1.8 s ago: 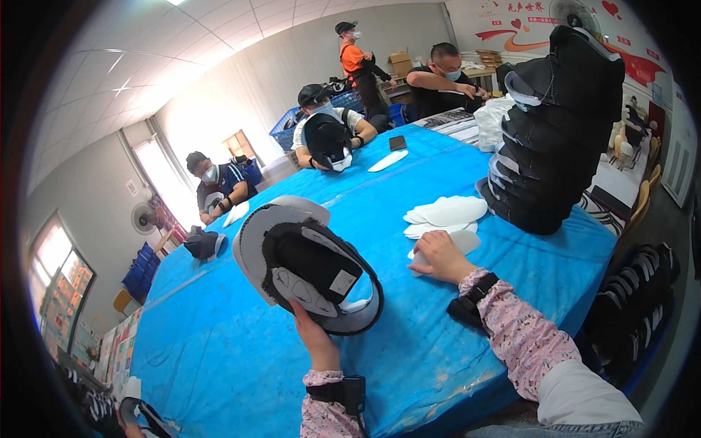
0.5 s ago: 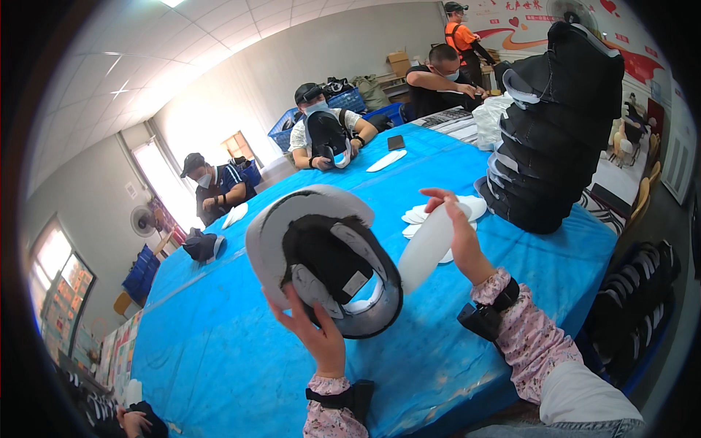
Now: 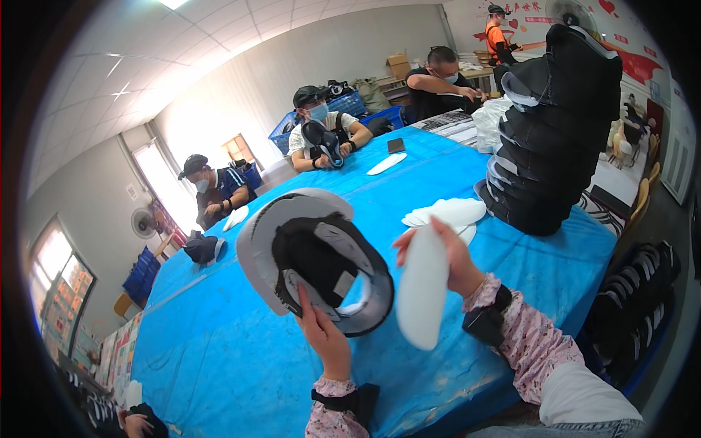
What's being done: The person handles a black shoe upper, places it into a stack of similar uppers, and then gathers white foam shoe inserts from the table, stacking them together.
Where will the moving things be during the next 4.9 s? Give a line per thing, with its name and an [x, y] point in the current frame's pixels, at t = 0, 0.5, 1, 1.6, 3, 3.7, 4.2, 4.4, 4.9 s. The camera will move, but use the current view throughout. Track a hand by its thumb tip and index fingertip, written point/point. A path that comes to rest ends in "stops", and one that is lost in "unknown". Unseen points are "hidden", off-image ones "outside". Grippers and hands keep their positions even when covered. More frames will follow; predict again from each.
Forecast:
black shoe upper with grey sole lining: [318, 263] [363, 250] [364, 250] [368, 252] [373, 253] [356, 252] [351, 253] [373, 255] [383, 253]
white foam shoe insert: [423, 287] [383, 304] [369, 316] [369, 318] [361, 303] [361, 301] [376, 295] [376, 301] [374, 305]
left hand: [321, 308]/[304, 285] [374, 336]/[349, 283] [366, 341]/[359, 283] [372, 322]/[357, 308] [355, 310]/[362, 301] [326, 320]/[340, 287] [346, 330]/[338, 282] [360, 333]/[348, 284] [355, 331]/[358, 286]
right hand: [433, 217]/[394, 244] [399, 257]/[379, 269] [369, 315]/[371, 296] [364, 337]/[378, 309] [369, 306]/[388, 311] [377, 293]/[387, 303] [383, 291]/[401, 300] [385, 293]/[403, 300] [379, 298]/[400, 304]

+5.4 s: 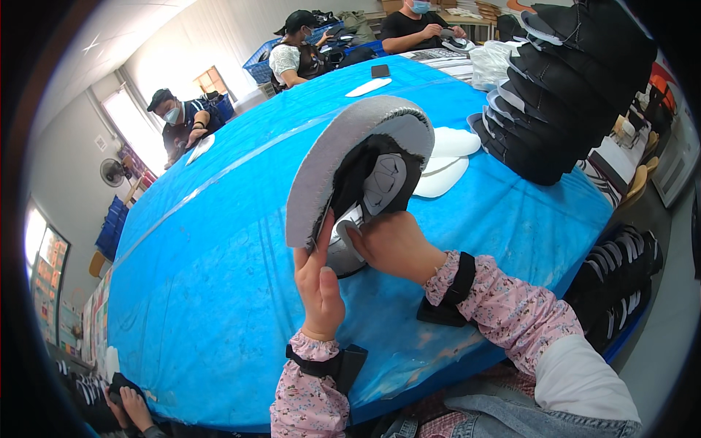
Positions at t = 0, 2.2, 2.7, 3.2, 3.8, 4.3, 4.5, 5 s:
black shoe upper with grey sole lining: [359, 177] [350, 210] [351, 211] [355, 204] [335, 207] [277, 242] [276, 249] [279, 252]
white foam shoe insert: [345, 241] [362, 240] [365, 242] [367, 238] [370, 233] [348, 252] [338, 261] [330, 267]
right hand: [350, 235]/[375, 244] [374, 221]/[380, 219] [383, 225]/[382, 220] [388, 227]/[394, 225] [398, 240]/[424, 231] [368, 233]/[362, 220] [362, 231]/[357, 222] [359, 239]/[356, 232]

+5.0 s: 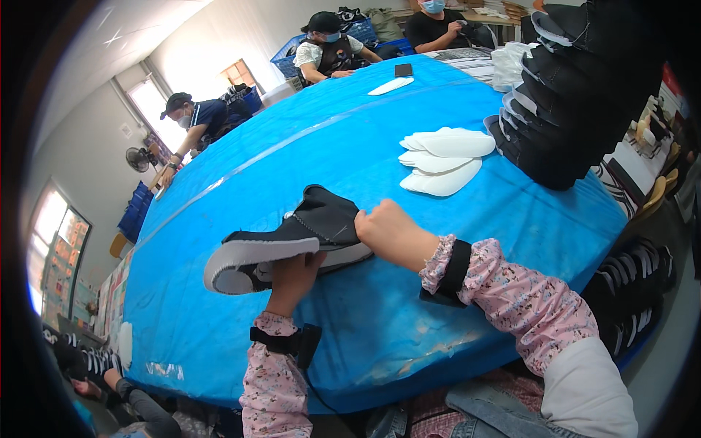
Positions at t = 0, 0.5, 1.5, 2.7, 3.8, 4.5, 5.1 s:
black shoe upper with grey sole lining: [296, 239] [298, 233] [299, 223] [529, 346] [627, 349] [576, 315] [567, 392]
left hand: [325, 254]/[312, 244] [319, 253]/[311, 233] [325, 267]/[327, 249] [430, 206]/[448, 281] [588, 408]/[530, 430] [573, 376]/[509, 376] [478, 407]/[467, 421]
right hand: [371, 231]/[369, 224] [373, 235]/[365, 218] [382, 226]/[384, 226] [600, 246]/[544, 267] [642, 350]/[641, 330] [567, 393]/[560, 379] [619, 389]/[558, 380]

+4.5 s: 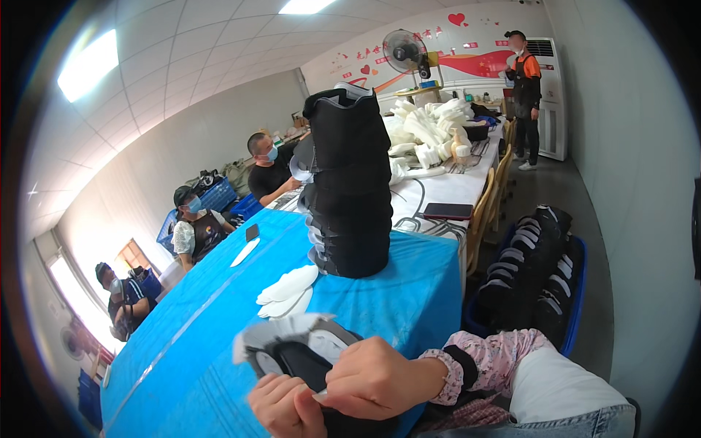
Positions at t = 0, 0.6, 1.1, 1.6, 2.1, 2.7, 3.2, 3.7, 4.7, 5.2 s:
black shoe upper with grey sole lining: [307, 359] [328, 398] [345, 398] [331, 267] [345, 96] [330, 104] [351, 92] [351, 90] [220, 319] [226, 372]
tall stack of black shoe uppers: [349, 184] [349, 184] [349, 184] [349, 184] [349, 184] [349, 184] [349, 184] [349, 184] [296, 283] [320, 299]
left hand: [310, 387]/[314, 406] [245, 403]/[285, 429] [263, 374]/[293, 395] [250, 336]/[261, 325] [274, 348]/[273, 343] [277, 354]/[274, 349] [289, 355]/[285, 349] [291, 354]/[287, 348] [212, 365]/[197, 341] [211, 273]/[193, 256]
right hand: [325, 399]/[346, 396] [337, 383]/[353, 397] [319, 343]/[335, 365] [334, 180]/[319, 185] [394, 94]/[377, 97] [357, 108]/[373, 71] [368, 70]/[415, 71] [358, 70]/[399, 59] [369, 215]/[375, 211] [417, 214]/[403, 226]

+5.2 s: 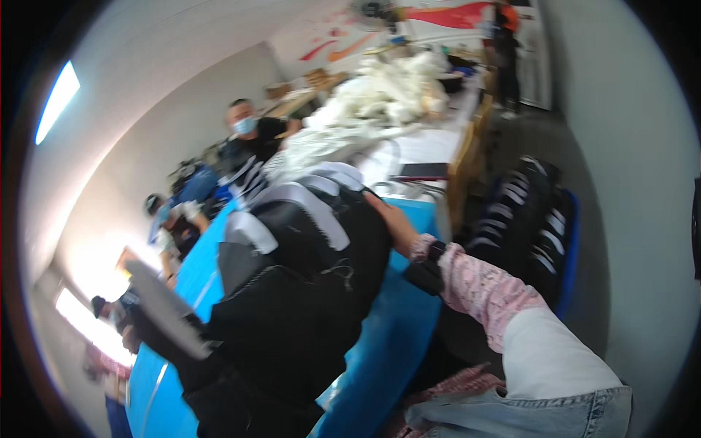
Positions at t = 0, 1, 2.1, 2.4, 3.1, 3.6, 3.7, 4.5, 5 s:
black shoe upper with grey sole lining: [219, 378] [476, 268] [528, 296] [532, 299] [536, 296] [536, 296] hidden hidden hidden
tall stack of black shoe uppers: [287, 293] [538, 192] [547, 244] [544, 247] [544, 232] stops
stack of black shoe uppers with white edges: [243, 175] [243, 175] [243, 175] [183, 269] [184, 281] [184, 280] [184, 282] [176, 367] [212, 389]
left hand: [178, 295]/[160, 281] [461, 311]/[466, 299] [255, 251]/[245, 243] [217, 296]/[199, 302] [190, 315]/[173, 303] [190, 313]/[185, 309] [184, 314]/[182, 309] [197, 407]/[190, 409] outside
right hand: [368, 195]/[357, 207] [600, 138]/[587, 142] [582, 249]/[573, 252] [585, 253]/[580, 254] [607, 217]/[608, 211] [425, 204]/[420, 188] [381, 233]/[374, 214] [279, 368]/[256, 355] [285, 414]/[272, 390]

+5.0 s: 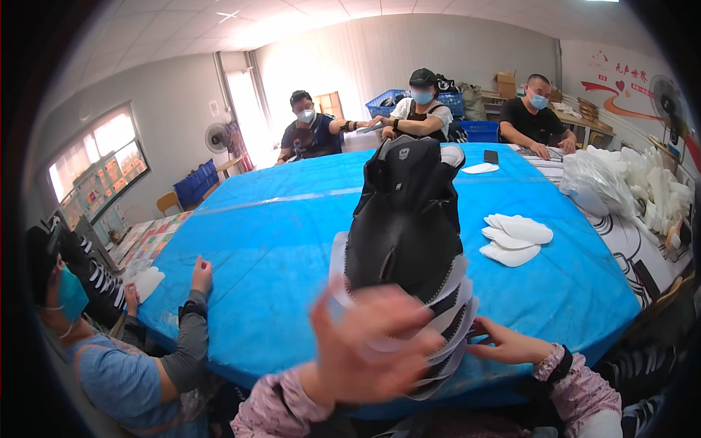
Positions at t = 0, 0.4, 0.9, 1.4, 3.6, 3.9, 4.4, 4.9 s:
stack of black shoe uppers with white edges: [407, 263] [415, 272] [371, 271] [339, 273] [641, 389] [642, 378] stops
left hand: [414, 343]/[418, 329] [410, 187]/[394, 159] [321, 229]/[316, 201] [269, 246]/[280, 219] [604, 398]/[602, 385] [592, 395]/[598, 380] [589, 359]/[588, 360] [440, 264]/[449, 256]
right hand: [469, 352]/[466, 320] [462, 361]/[460, 334] [468, 340]/[469, 311] [473, 299]/[469, 271] [659, 378]/[666, 365] [645, 385]/[658, 371] [638, 372]/[644, 363] [513, 316]/[507, 304]

